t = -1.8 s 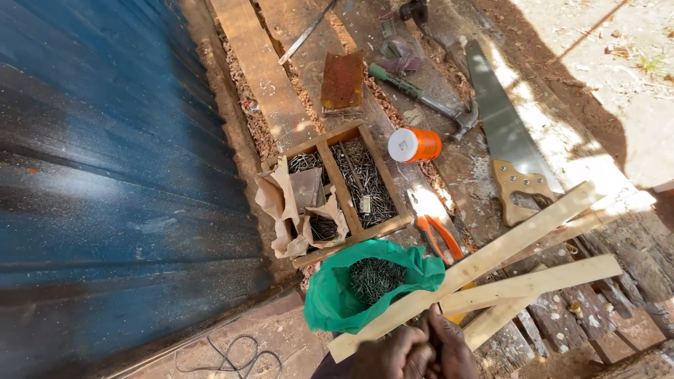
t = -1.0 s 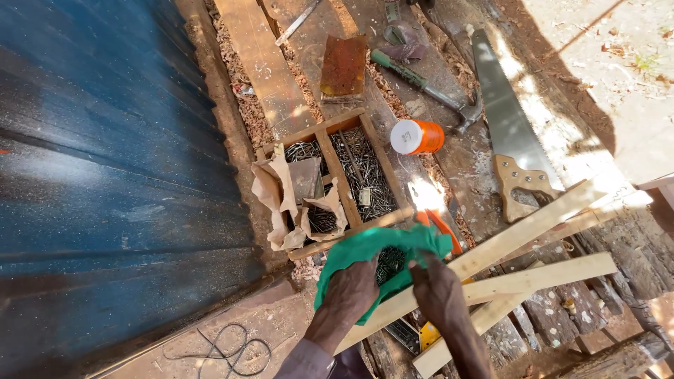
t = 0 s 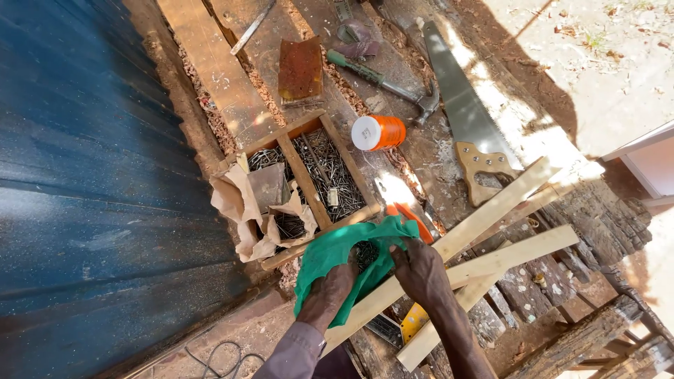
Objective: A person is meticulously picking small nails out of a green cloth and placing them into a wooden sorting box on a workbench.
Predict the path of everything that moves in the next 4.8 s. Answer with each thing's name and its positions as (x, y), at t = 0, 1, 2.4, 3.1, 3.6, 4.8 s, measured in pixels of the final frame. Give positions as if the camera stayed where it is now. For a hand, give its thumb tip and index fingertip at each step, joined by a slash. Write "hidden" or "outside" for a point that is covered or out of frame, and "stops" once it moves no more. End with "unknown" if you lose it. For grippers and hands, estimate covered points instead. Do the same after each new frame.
green cloth bag of nails: (353, 265) (352, 264) (340, 274) (345, 272) (351, 279) (358, 260)
left hand: (366, 229)/(372, 216) (352, 280)/(347, 291) (335, 273)/(347, 282) (353, 281)/(362, 286) (342, 237)/(354, 237) (366, 237)/(369, 231)
right hand: (388, 244)/(397, 261) (398, 251)/(395, 242) (359, 277)/(358, 289) (353, 289)/(356, 309) (412, 286)/(399, 316) (410, 257)/(415, 238)

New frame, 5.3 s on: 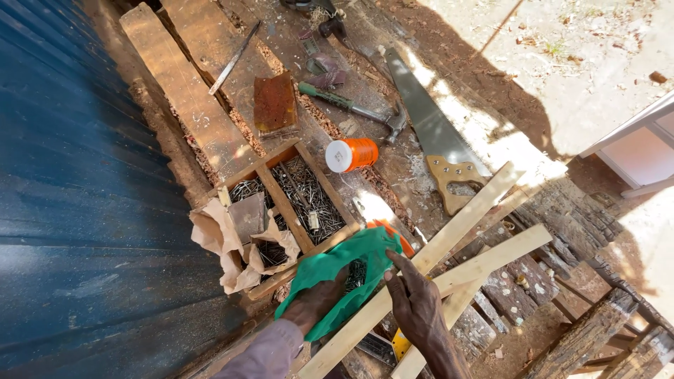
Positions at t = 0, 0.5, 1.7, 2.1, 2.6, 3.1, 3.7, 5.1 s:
green cloth bag of nails: (339, 276) (337, 282) (336, 289) (339, 288) (337, 292) (338, 295) (338, 298) (334, 299)
left hand: (329, 264)/(347, 250) (344, 269)/(341, 282) (351, 298)/(349, 311) (361, 275)/(348, 267) (342, 305)/(343, 306) (336, 296)/(335, 314) (336, 300)/(338, 313) (328, 311)/(338, 310)
right hand: (388, 274)/(386, 252) (387, 282)/(386, 261) (380, 295)/(376, 312) (400, 293)/(394, 314) (399, 294)/(392, 316) (404, 294)/(395, 315) (403, 298)/(394, 319) (404, 302)/(394, 320)

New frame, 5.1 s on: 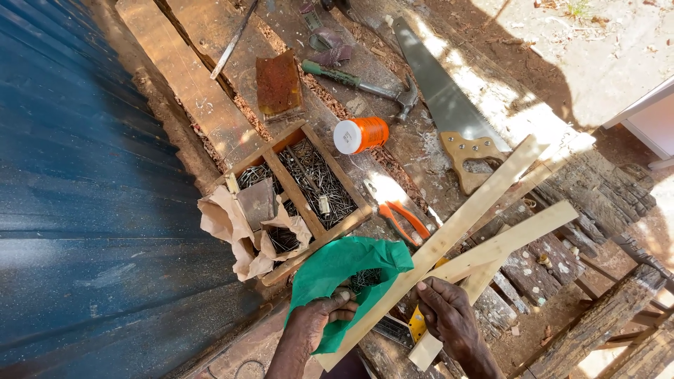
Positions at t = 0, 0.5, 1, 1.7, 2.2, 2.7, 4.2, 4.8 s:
left hand: (342, 294)/(352, 292) (359, 316)/(361, 297) (388, 355)/(394, 354) (390, 328)/(398, 342) (338, 354)/(358, 370) (326, 313)/(304, 313) (300, 254)/(304, 254) (308, 276)/(310, 282)
right hand: (420, 283)/(410, 302) (385, 318)/(376, 317) (418, 330)/(419, 356) outside/(383, 378) outside/(361, 375) (361, 283)/(333, 271) (384, 289)/(353, 282) (382, 281)/(371, 275)

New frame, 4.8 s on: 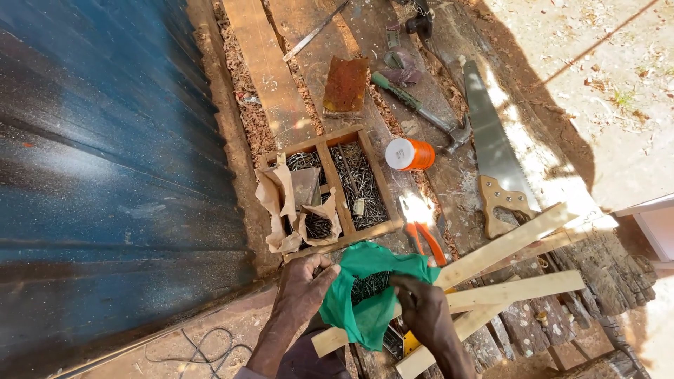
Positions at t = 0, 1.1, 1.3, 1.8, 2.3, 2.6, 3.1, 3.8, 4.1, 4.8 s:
left hand: (338, 267)/(334, 273) (334, 270)/(329, 279) (336, 270)/(332, 279) (358, 265)/(350, 261) (352, 259)/(345, 259) (348, 278)/(340, 273) (383, 317)/(385, 316) (362, 292)/(350, 284) (352, 263)/(347, 255) (339, 269)/(342, 254)
right hand: (397, 291)/(387, 283) (390, 294)/(380, 298) (396, 288)/(401, 288) (400, 265)/(395, 278) (402, 305)/(401, 312) (390, 318)/(389, 322) (391, 325)/(383, 336) (379, 312)/(380, 324) (371, 287)/(367, 277) (370, 310)/(369, 319)

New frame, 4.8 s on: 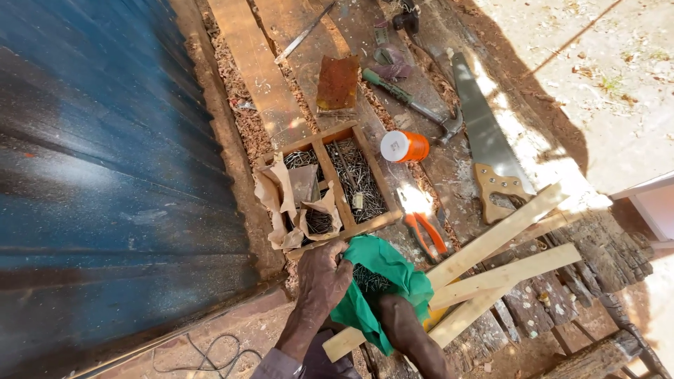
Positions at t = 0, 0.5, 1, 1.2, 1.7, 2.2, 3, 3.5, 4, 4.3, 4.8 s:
green cloth bag of nails: (379, 286) (381, 286) (377, 284) (375, 285) (379, 286) (377, 286) (373, 287) (378, 283) (375, 272) stops
left hand: (345, 261)/(347, 246) (357, 251)/(353, 249) (348, 254)/(343, 249) (347, 255)/(344, 252) (350, 260)/(347, 253) (351, 262)/(345, 253) (333, 293)/(334, 322) (339, 273)/(346, 292) (344, 244)/(337, 246) (353, 243)/(350, 250) (359, 247)/(348, 264)
right hand: (377, 301)/(377, 310) (366, 262)/(369, 262) (374, 290)/(373, 288) (381, 292)/(382, 290) (368, 267)/(367, 265) (386, 282)/(385, 288) (388, 296)/(385, 304) (396, 255)/(394, 255) (409, 253)/(399, 238) (394, 267)/(387, 267) (388, 257)/(387, 252)

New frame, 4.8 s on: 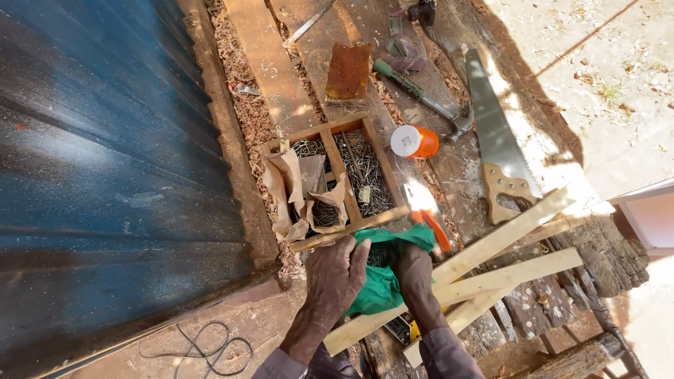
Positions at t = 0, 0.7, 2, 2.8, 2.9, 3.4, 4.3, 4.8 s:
green cloth bag of nails: (383, 266) (388, 274) (385, 277) (385, 286) (388, 287) (380, 273) (377, 273) (384, 277)
left hand: (368, 244)/(354, 260) (363, 253)/(352, 270) (363, 267)/(350, 275) (362, 273)/(351, 268) (361, 271)/(349, 277) (359, 257)/(340, 275) (351, 253)/(343, 261) (356, 259)/(333, 279)
right hand: (390, 254)/(388, 248) (392, 286)/(384, 287) (412, 271)/(408, 278) (392, 286)/(381, 289) (402, 275)/(395, 290) (387, 261)/(379, 255) (375, 272)/(369, 268) (395, 271)/(391, 269)

